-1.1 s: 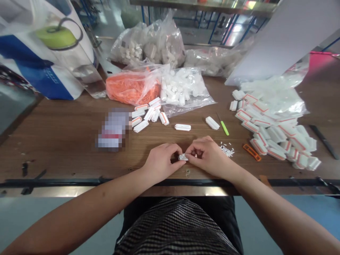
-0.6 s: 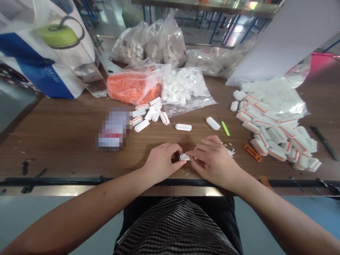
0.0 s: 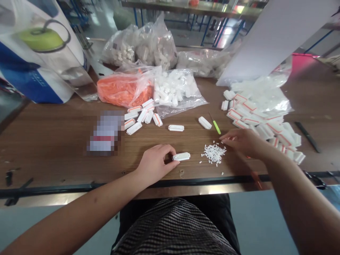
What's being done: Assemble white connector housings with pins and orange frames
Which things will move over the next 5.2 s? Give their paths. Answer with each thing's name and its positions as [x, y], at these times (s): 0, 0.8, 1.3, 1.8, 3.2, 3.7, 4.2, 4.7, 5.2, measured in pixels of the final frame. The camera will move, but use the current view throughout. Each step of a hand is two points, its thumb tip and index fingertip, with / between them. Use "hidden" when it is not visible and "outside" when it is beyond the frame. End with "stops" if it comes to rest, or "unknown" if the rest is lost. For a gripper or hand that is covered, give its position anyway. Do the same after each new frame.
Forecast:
right hand: [224, 140]/[220, 141] [203, 148]/[204, 151] [181, 154]/[181, 158] [180, 159]/[181, 161] [227, 146]/[226, 148] [225, 145]/[226, 149] [179, 157]/[181, 162] [180, 159]/[180, 163] [194, 150]/[192, 153]

